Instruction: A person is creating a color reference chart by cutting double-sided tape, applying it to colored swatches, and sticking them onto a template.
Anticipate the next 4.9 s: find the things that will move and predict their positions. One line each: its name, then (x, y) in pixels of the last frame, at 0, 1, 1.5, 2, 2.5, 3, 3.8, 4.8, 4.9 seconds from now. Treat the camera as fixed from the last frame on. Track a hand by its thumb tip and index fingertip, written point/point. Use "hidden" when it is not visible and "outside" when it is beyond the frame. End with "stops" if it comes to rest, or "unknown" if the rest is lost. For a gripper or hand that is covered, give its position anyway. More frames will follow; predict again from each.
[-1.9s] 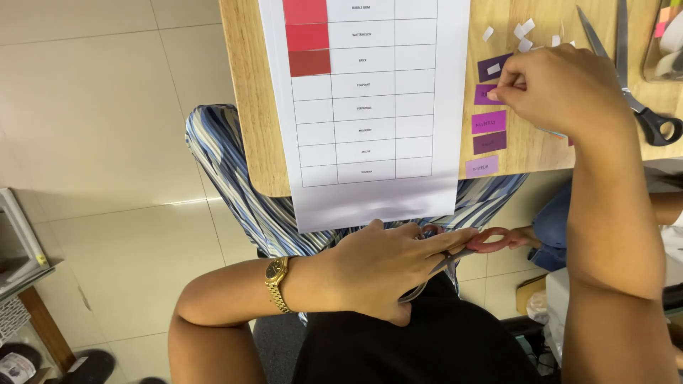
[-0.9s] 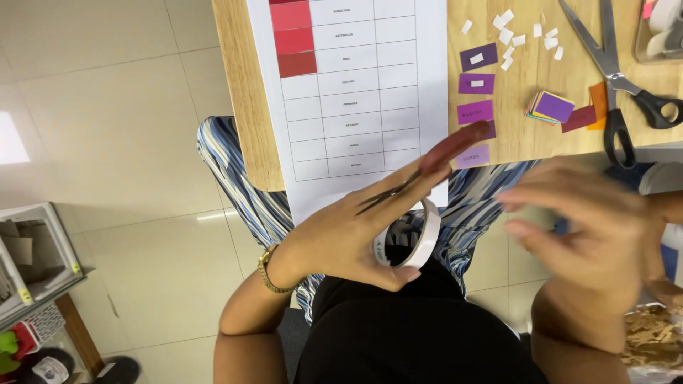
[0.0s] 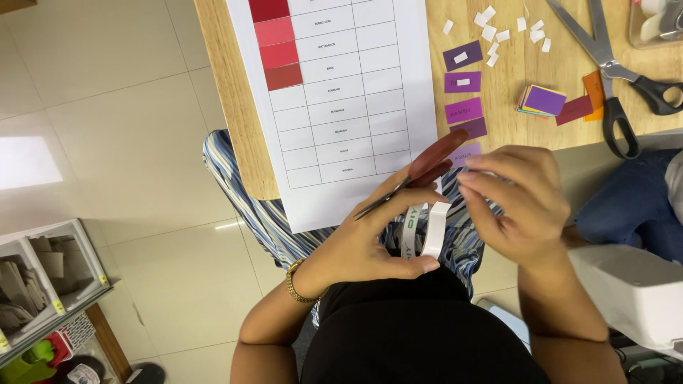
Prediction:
red-handled scissors: (411, 177) (504, 219) (500, 217) (493, 210) (503, 232) (487, 273) (488, 277) (494, 268) (591, 193)
roll of white double-sided tape: (425, 231) (418, 231) (418, 232) (410, 236) (395, 281) (398, 293) (399, 292) (403, 291) (408, 285)
small white tape piece: hidden hidden hidden (417, 168) (405, 204) (413, 225) (405, 228) (408, 225) (405, 212)
left hand: (436, 263)/(442, 201) (428, 258)/(436, 198) (428, 262)/(440, 201) (421, 248)/(417, 163) (409, 259)/(403, 203) (416, 288)/(417, 227) (415, 295)/(406, 225) (415, 286)/(410, 220) (415, 275)/(410, 214)
right hand: (462, 180)/(464, 177) (507, 231)/(533, 232) (503, 235)/(536, 231) (500, 229)/(527, 225) (506, 252)/(527, 243) (487, 302)/(520, 280) (487, 304)/(509, 291) (505, 285)/(513, 266) (585, 208)/(578, 197)

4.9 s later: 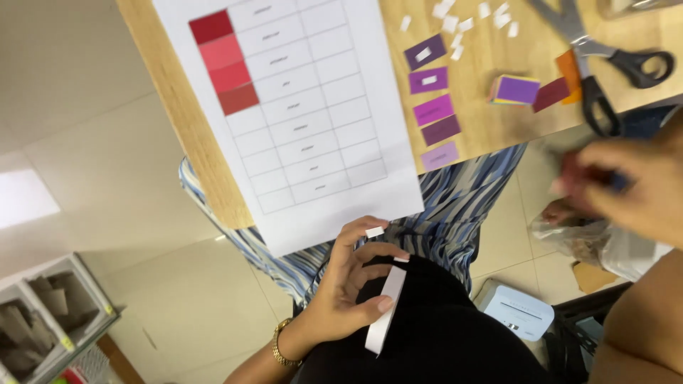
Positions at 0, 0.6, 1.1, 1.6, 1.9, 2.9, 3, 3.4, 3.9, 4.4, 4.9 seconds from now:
red-handled scissors: (574, 176) (591, 50) stops
roll of white double-sided tape: (385, 309) (401, 297) (398, 309) (386, 308) (369, 302) (355, 303) (358, 308) (372, 328) (379, 340) (380, 328) (385, 319)
magenta swatch: (433, 110) (433, 110) (433, 110) (433, 110) (433, 110) (428, 110) (427, 108) (431, 112) (425, 108) (422, 95) (422, 95)
small white tape piece: (375, 231) (397, 205) (410, 212) (413, 211) (440, 120) (425, 112) (423, 111) (430, 111) (423, 106) (422, 95) (422, 95)
small white tape piece: (401, 259) (442, 222) (433, 232) (408, 225) (381, 220) (355, 224) (361, 230) (387, 261) (399, 279) (394, 253) (409, 231)
left hand: (392, 298)/(380, 233) (400, 268)/(391, 207) (412, 287)/(406, 213) (404, 290)/(398, 201) (388, 287)/(392, 212) (373, 288)/(380, 224) (375, 292)/(383, 228) (388, 312)/(396, 246) (394, 324)/(400, 259) (396, 319)/(389, 235) (401, 318)/(399, 232)
right hand: (568, 194)/(560, 184) (611, 70)/(634, 54) (421, 218)/(421, 201) (418, 211)/(420, 207) (444, 120)/(450, 116) (428, 106)/(428, 106) (426, 113)/(427, 107) (417, 130)/(432, 107) (408, 129)/(425, 103) (419, 224)/(416, 205) (422, 238)/(424, 235)

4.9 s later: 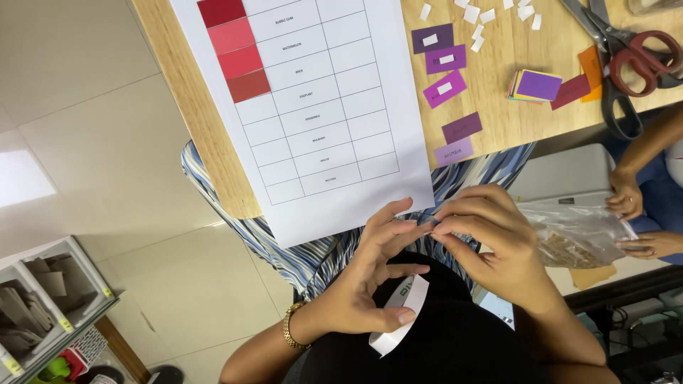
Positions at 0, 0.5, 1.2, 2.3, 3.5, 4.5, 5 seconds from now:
roll of white double-sided tape: (399, 315) (387, 302) hidden (358, 204) (310, 217) (348, 223) (385, 208)
plum swatch: (462, 127) (462, 127) (454, 129) (461, 110) (459, 115) stops
small white tape piece: (432, 227) (479, 161) (454, 127) (460, 110) stops
white backing paper scrap: hidden hidden hidden hidden hidden (478, 215) (532, 29)
left hand: (415, 314)/(415, 227) (409, 283)/(433, 270) (430, 191)/(438, 130) (366, 171)/(388, 124) (293, 184)/(333, 164) (342, 184)/(354, 202) (364, 213)/(378, 188)
right hand: (435, 233)/(438, 230) (478, 170)/(478, 167) (461, 124)/(464, 127) (478, 112)/(471, 113) (410, 198)/(406, 193) (480, 221)/(478, 220) (535, 26)/(535, 30)

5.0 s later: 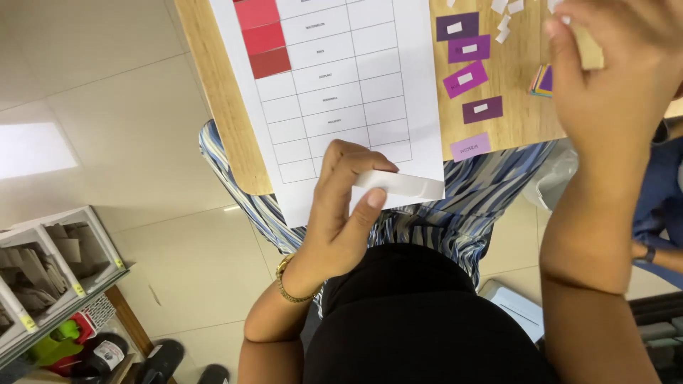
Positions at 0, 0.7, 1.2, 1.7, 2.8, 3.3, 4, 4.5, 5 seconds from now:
roll of white double-sided tape: (398, 188) (420, 158) (456, 164) (445, 201) (408, 171) (408, 172) (405, 170) (422, 203) (428, 215)
white backing paper scrap: (565, 19) (583, 5) stops
left hand: (377, 189)/(392, 169) (364, 165)/(390, 145) (440, 232)/(425, 135) (444, 270)/(430, 141) (455, 207)/(447, 205) (452, 208)/(442, 205) (455, 206)/(446, 207) (432, 216)/(445, 199) (438, 262)/(437, 178)
right hand: (569, 17)/(568, 21) (443, 187)/(456, 146) (464, 177)/(440, 147) (458, 211)/(450, 197) (449, 198)/(455, 192) (449, 196)/(458, 191) (452, 196)/(457, 192) (451, 205)/(461, 207) outside

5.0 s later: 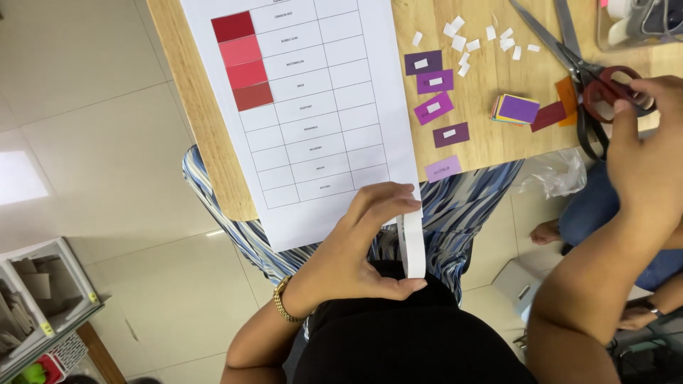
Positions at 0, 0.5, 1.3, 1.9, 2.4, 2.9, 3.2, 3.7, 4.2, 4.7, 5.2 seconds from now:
red-handled scissors: (598, 77) (594, 122) (500, 237) (497, 240) (583, 153) (609, 69) (601, 84) stops
roll of white double-sided tape: (411, 241) (412, 251) (423, 273) (425, 272) (415, 257) (418, 231) (435, 234) (446, 222) hidden hidden hidden
small white tape piece: hidden hidden hidden (438, 238) (418, 211) (413, 196) (443, 201) (484, 187) (498, 187) (453, 180) (436, 173)
left hand: (423, 286)/(418, 206) (418, 303)/(419, 206) (431, 316)/(438, 229) (432, 313)/(445, 229) (421, 302)/(423, 197) (427, 279)/(414, 183) (446, 273)/(442, 191) (454, 249)/(466, 183) (407, 38)/outside (414, 225)/(430, 190) (418, 225)/(430, 182)
right hand: (627, 106)/(634, 84) (593, 150)/(604, 113) (513, 266)/(532, 233) (508, 267)/(524, 242) (576, 192)/(583, 146) (604, 95)/(613, 87) (469, 207)/(475, 179) (476, 204)/(485, 201) (492, 193)/(501, 190) (457, 186)/(462, 186) (445, 175)/(448, 181)

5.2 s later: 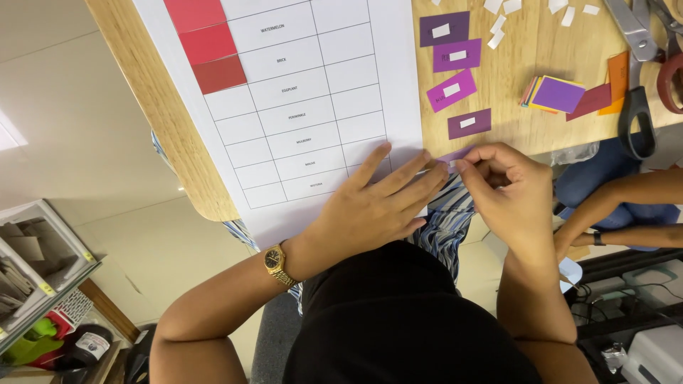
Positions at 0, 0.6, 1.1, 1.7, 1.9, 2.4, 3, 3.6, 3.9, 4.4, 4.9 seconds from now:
dark purple swatch: (444, 29) (444, 29) (444, 29) (450, 14) (446, 10) (452, 18) (219, 143) (362, 230) (369, 241) (368, 240) (374, 240)
violet swatch: (457, 55) (457, 55) (457, 55) (457, 50) (455, 45) (453, 40) (435, 56) (432, 88) stops
lavender swatch: (452, 160) (461, 157) (470, 150) stops
small white tape piece: (452, 164) (460, 158) (465, 153) (472, 150) stops
small white tape piece: (458, 55) (458, 55) (458, 55) (458, 50) (455, 45) (451, 37) (442, 62) (432, 90) stops
left hand: (425, 215)/(444, 172) (427, 204)/(447, 170) (430, 163)/(447, 124) (403, 11)/(413, 22) (423, 18)/(415, 6) (422, 20)/(427, 27) (234, 163)/(209, 144) (365, 262)/(372, 243) (369, 276)/(374, 251) (376, 267)/(370, 260) (379, 268)/(366, 270)
right hand: (460, 160)/(464, 168) (461, 169)/(454, 160) (469, 159)/(473, 143) (514, 162)/(509, 154) (522, 162)/(516, 154) (519, 164)/(513, 155) (412, 116)/(435, 58) (370, 233)/(370, 222) (376, 250)/(375, 239) (385, 246)/(377, 240) (388, 250)/(394, 241)

